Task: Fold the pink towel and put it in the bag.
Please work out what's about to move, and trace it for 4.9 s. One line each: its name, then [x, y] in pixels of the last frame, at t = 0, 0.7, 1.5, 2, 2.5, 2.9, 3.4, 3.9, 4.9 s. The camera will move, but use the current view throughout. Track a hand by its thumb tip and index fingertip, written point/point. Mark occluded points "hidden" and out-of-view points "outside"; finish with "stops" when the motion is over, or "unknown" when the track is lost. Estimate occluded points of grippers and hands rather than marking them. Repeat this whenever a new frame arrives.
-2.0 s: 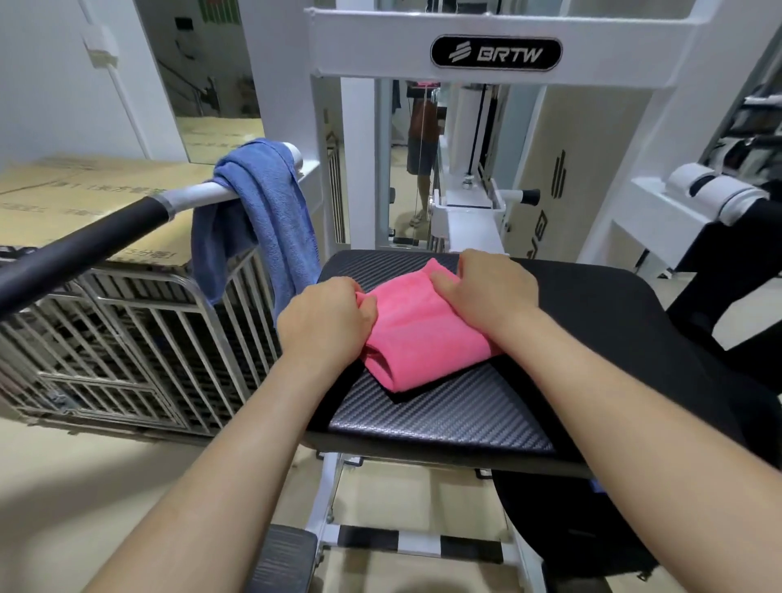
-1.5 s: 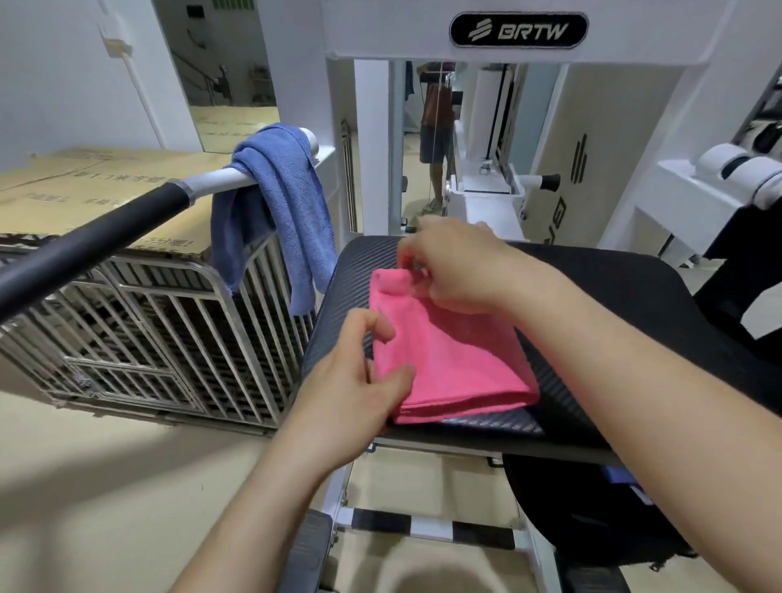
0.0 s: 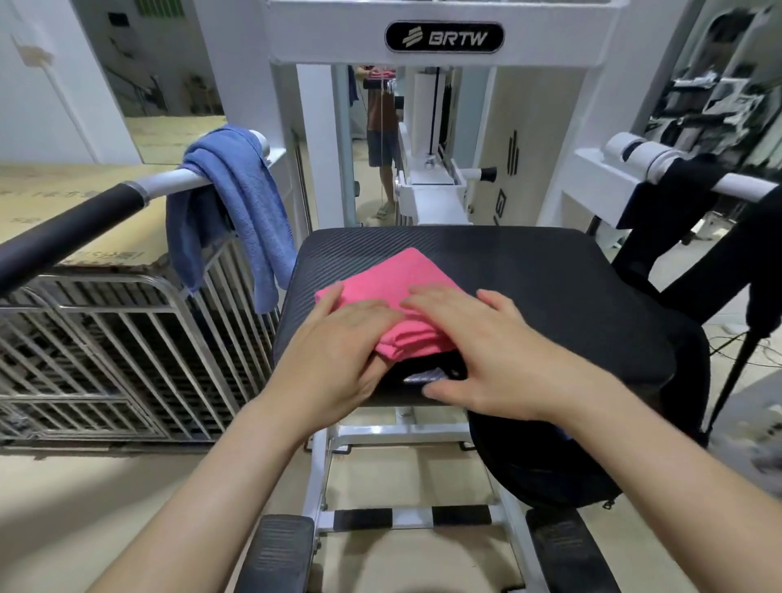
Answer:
pink towel: [397, 297] [586, 357] [601, 429] [639, 429] [658, 425] [667, 479] [677, 445] [611, 509] [589, 473]
black backpack: [586, 434] [586, 434] [637, 385] [672, 377] [599, 390] [688, 414] outside [776, 484] outside
left hand: [394, 348]/[410, 322] [546, 271]/[550, 295] [613, 431]/[581, 413] [646, 441]/[611, 401] [523, 468]/[516, 446] [661, 545]/[658, 535] outside outside outside
right hand: [430, 375]/[402, 301] [642, 317]/[614, 296] [696, 371]/[687, 319] [657, 455]/[647, 385] [670, 419]/[654, 418] [688, 479]/[664, 464] [677, 449]/[685, 432] [629, 499]/[615, 494] [594, 522]/[572, 466]

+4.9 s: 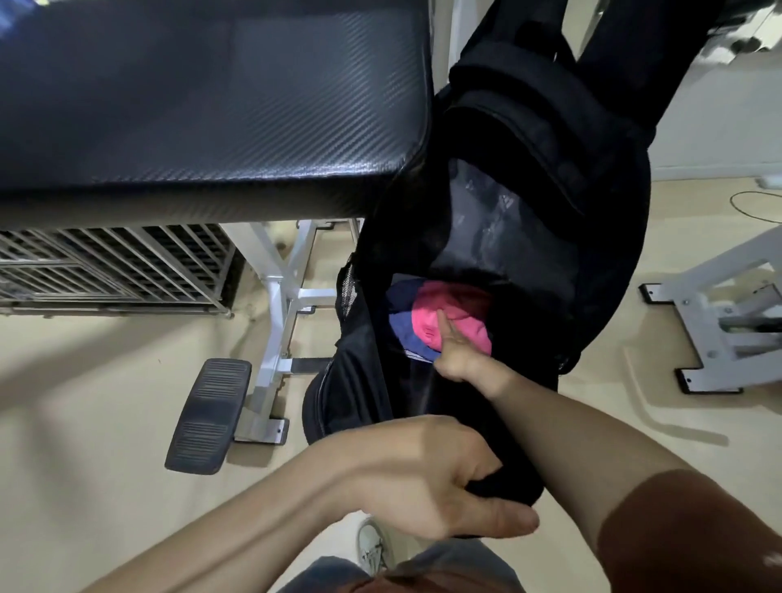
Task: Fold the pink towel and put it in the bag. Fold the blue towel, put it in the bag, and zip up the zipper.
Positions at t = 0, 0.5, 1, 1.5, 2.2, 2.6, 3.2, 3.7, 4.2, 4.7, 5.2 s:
pink towel: [452, 318] [463, 337] [411, 356] hidden hidden hidden hidden hidden [466, 293] stops
blue yoga fitness towel: hidden hidden outside outside outside outside outside outside [129, 336] [162, 265] [228, 150]
black backpack: [489, 281] [495, 293] [485, 300] [492, 302] stops
left hand: [535, 507]/[447, 492] [477, 475]/[419, 482] [437, 484]/[368, 474] [191, 277]/[189, 307] outside outside outside outside outside outside outside
right hand: [442, 361]/[441, 311] [407, 339]/[400, 330] [409, 333]/[403, 298] [175, 188]/[138, 178] outside outside outside outside [196, 226]/[163, 257] [382, 47]/[367, 107] outside

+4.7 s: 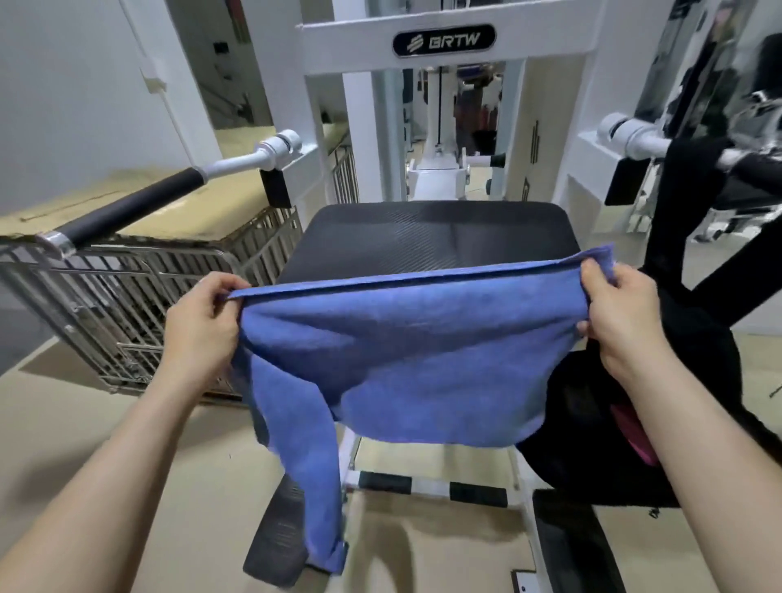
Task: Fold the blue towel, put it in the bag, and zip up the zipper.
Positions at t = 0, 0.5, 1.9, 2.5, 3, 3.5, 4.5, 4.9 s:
blue yoga fitness towel: [409, 361] [426, 290] [410, 270] [426, 265] [469, 271] [412, 261] [385, 265] [476, 266]
left hand: [234, 301]/[252, 288] [286, 204]/[288, 206] [506, 300]/[510, 272] [579, 297]/[583, 313] [692, 300]/[678, 310] [437, 260]/[434, 240] [479, 333]/[480, 306] [536, 261]/[532, 258]
right hand: [587, 258]/[574, 284] [571, 188]/[575, 207] [539, 223]/[554, 208] [569, 226]/[566, 236] [616, 209]/[613, 208] [454, 162]/[454, 154] [483, 188]/[484, 189] [495, 196]/[480, 193]

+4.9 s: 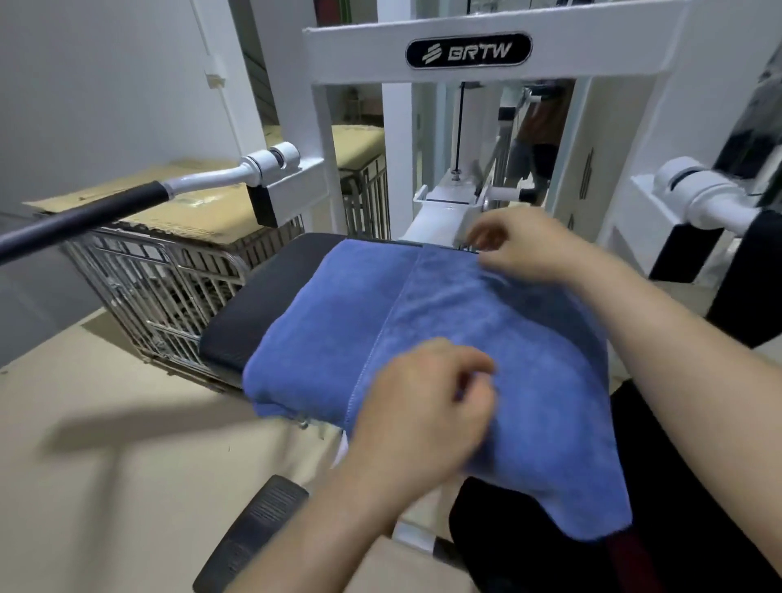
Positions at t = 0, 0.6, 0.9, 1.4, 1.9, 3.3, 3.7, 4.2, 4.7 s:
blue yoga fitness towel: [446, 342] [438, 357] [419, 346] [388, 350] [393, 351] [297, 191] [348, 293] [358, 328] [354, 329]
left hand: [488, 380]/[494, 367] [374, 354]/[386, 346] [292, 336]/[295, 308] [259, 338]/[258, 322] [257, 373]/[264, 364] [186, 239]/[192, 223] [214, 344]/[235, 339] [211, 372]/[215, 377] [222, 372]/[211, 377]
right hand: [486, 255]/[469, 248] [430, 263]/[429, 271] [377, 236]/[371, 234] [340, 241]/[340, 239] [339, 253]/[330, 247] [418, 170]/[406, 166] [469, 353]/[449, 349] [494, 381]/[495, 377] [479, 383]/[490, 365]

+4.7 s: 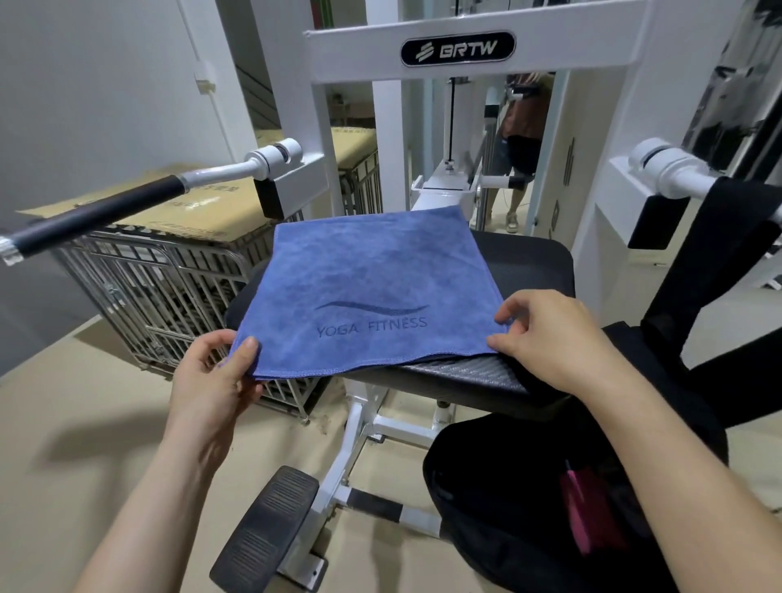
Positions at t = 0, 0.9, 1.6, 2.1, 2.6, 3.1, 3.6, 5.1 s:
blue yoga fitness towel: [373, 293] [390, 312] [379, 283] [364, 264] [359, 267] [376, 280] [373, 265] [333, 262]
left hand: [254, 338]/[246, 340] [282, 236]/[281, 229] [291, 205]/[290, 201] [266, 289]/[272, 271] [269, 284]/[270, 287] [292, 224]/[272, 216] [273, 243]/[268, 221] [304, 319]/[314, 303]
right hand: [485, 334]/[494, 320] [437, 217]/[447, 212] [449, 179]/[453, 180] [489, 269]/[471, 260] [479, 290]/[471, 290] [434, 230]/[458, 236] [443, 211]/[436, 199] [331, 369]/[329, 307]

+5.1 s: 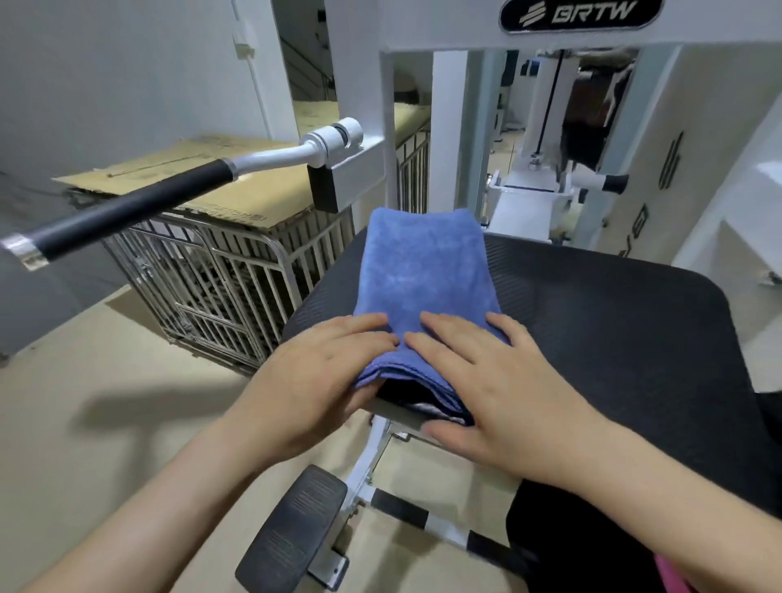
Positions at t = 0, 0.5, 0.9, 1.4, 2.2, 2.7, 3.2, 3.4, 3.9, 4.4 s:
blue yoga fitness towel: [425, 293] [423, 377] [391, 324] [400, 331] [445, 340] outside outside outside outside outside
black backpack: [611, 538] [611, 538] [611, 538] [611, 538] [611, 538] [611, 538] [611, 538] [737, 557] outside outside
left hand: [387, 369]/[398, 345] [373, 370]/[379, 375] [338, 267]/[330, 299] [342, 280]/[345, 280] [415, 234]/[405, 277] [762, 573]/outside outside [546, 563]/[546, 544] outside outside
right hand: [421, 438]/[413, 348] [483, 369]/[464, 364] [413, 258]/[421, 264] [419, 277]/[417, 257] [473, 308]/[452, 288] outside outside outside outside outside

